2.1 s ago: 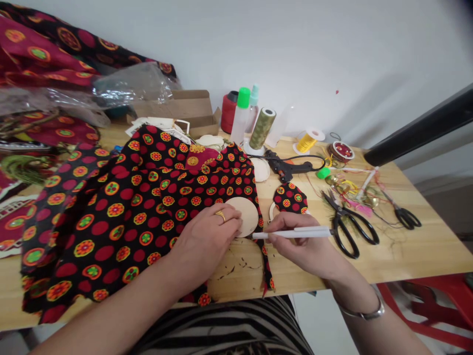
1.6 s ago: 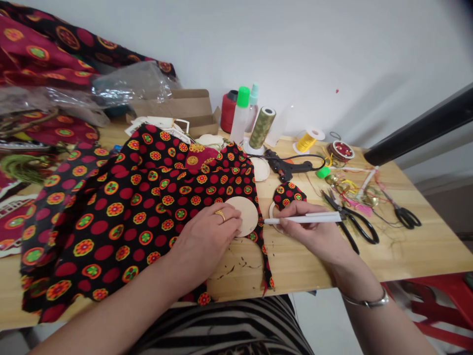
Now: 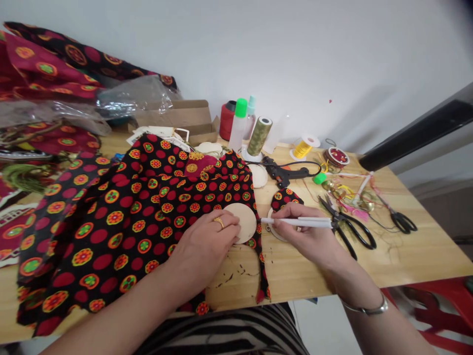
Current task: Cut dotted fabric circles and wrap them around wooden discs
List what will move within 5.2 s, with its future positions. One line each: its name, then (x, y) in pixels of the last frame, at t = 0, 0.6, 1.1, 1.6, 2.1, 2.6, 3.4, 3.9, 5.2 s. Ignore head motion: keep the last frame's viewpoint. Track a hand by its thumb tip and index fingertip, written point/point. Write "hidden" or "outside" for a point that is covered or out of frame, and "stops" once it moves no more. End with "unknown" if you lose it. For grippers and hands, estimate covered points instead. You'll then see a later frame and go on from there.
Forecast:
white marking pen: (297, 222) (292, 214) (299, 231) (301, 261) (295, 256) (296, 245) (293, 244) (339, 207) (366, 210)
left hand: (236, 232)/(243, 234) (235, 232)/(243, 232) (236, 232)/(242, 233) (236, 233)/(242, 234) (237, 233)/(242, 233) (237, 234)/(242, 231) (237, 234)/(242, 232) (232, 232)/(242, 232) (208, 205)/(216, 190)
right hand: (275, 222)/(275, 227) (269, 214)/(269, 218) (274, 225)/(273, 232) (274, 250)/(272, 258) (268, 249)/(266, 257) (274, 244)/(270, 251) (270, 245)/(267, 251) (326, 204)/(314, 194) (236, 242)/(230, 205)

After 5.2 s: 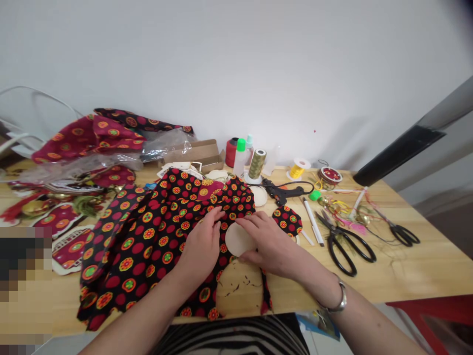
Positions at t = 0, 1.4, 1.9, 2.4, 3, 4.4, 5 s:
black dotted fabric: (174, 242) (176, 242) (185, 242) (188, 248) (187, 234) (188, 226) (185, 233)
round wooden disc: (240, 239) (288, 219) stops
left hand: (218, 222)/(224, 209) (222, 217)/(224, 201) (226, 204)/(226, 209) (225, 202)/(244, 168) (229, 203)/(236, 191) (232, 190)/(230, 188) (225, 187)/(225, 185)
right hand: (242, 254)/(235, 222) (266, 255)/(273, 260) (253, 227)/(256, 223) (240, 203)/(248, 209) (239, 191)/(245, 199) (343, 235)/(337, 234) (363, 236)/(355, 232)

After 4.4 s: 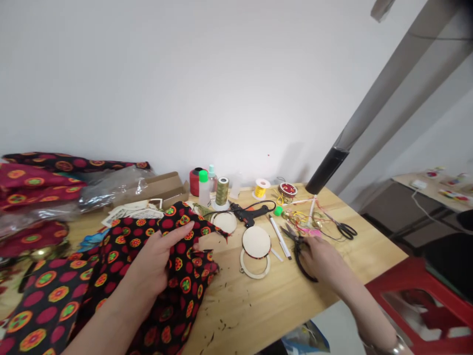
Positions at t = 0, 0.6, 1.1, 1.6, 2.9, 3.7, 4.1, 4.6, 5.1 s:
black dotted fabric: (148, 281) (140, 292) (139, 293) (138, 287) (146, 287) (140, 285) (138, 286) (135, 286) (134, 287)
large black scissors: (302, 249) (309, 249) (312, 234) (226, 222) (232, 222) (221, 247) (216, 255) (214, 260) (213, 260)
left hand: (197, 227)/(195, 225) (189, 225)/(189, 224) (188, 224)/(192, 224) (184, 223)/(192, 224) (202, 230)/(201, 225) (187, 224)/(187, 219) (186, 223)/(189, 218) (192, 224)/(189, 222) (196, 226)/(196, 224)
right hand: (305, 246)/(301, 246) (320, 242)/(315, 239) (301, 235)/(309, 225) (205, 222)/(221, 217) (213, 223)/(227, 220) (206, 248)/(210, 258) (199, 251)/(209, 267) (198, 251)/(209, 274) (200, 250)/(209, 274)

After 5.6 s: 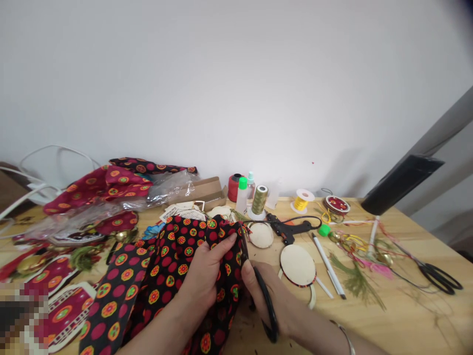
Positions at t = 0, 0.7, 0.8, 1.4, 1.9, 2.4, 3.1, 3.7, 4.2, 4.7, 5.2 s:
black dotted fabric: (182, 285) (183, 286) (183, 286) (183, 287) (182, 284) (183, 280) (182, 275) (183, 276) (183, 278) stops
left hand: (239, 236)/(238, 233) (239, 237)/(240, 233) (239, 237)/(239, 233) (239, 237)/(238, 235) (237, 235)/(235, 234) (237, 235)/(234, 233) (229, 229)/(228, 227) (235, 232)/(233, 228) (236, 233)/(233, 229) (236, 234)/(233, 232) (237, 235)/(234, 233)
right hand: (243, 260)/(247, 290) (243, 264)/(250, 291) (242, 264)/(249, 291) (244, 261)/(249, 295) (241, 266)/(251, 292) (242, 265)/(250, 293) (241, 265)/(250, 292) (241, 266)/(253, 291) (243, 262)/(250, 290) (248, 265)/(242, 269) (246, 267)/(253, 295)

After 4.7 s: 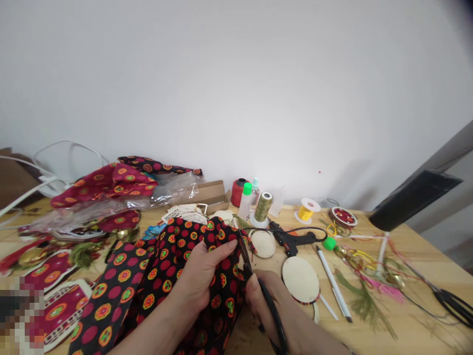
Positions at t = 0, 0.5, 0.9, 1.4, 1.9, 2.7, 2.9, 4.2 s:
large black scissors: (259, 287) (260, 287) (261, 287) (261, 285) (261, 283) (259, 280) stops
left hand: (239, 241)/(236, 239) (240, 243)/(237, 240) (240, 243)/(236, 242) (238, 243)/(235, 238) (233, 238)/(234, 237) (233, 235)/(232, 234) stops
right hand: (250, 276)/(242, 279) (248, 277)/(253, 308) (248, 276)/(254, 308) (244, 279)/(259, 306) (243, 278)/(261, 304) (242, 267)/(250, 297) (242, 267)/(253, 298) (245, 270)/(257, 297)

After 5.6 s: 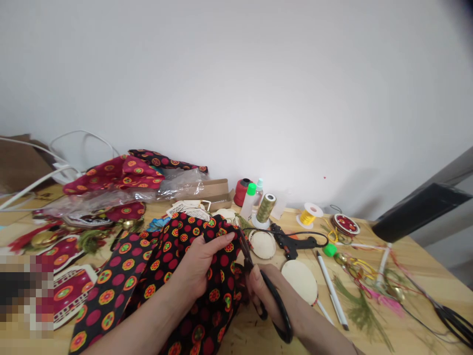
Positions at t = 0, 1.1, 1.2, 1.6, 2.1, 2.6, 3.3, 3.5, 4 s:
right hand: (253, 268)/(254, 301) (252, 267)/(259, 300) (252, 267)/(260, 298) (251, 265)/(259, 299) (251, 265)/(259, 298) (250, 268)/(264, 296) stops

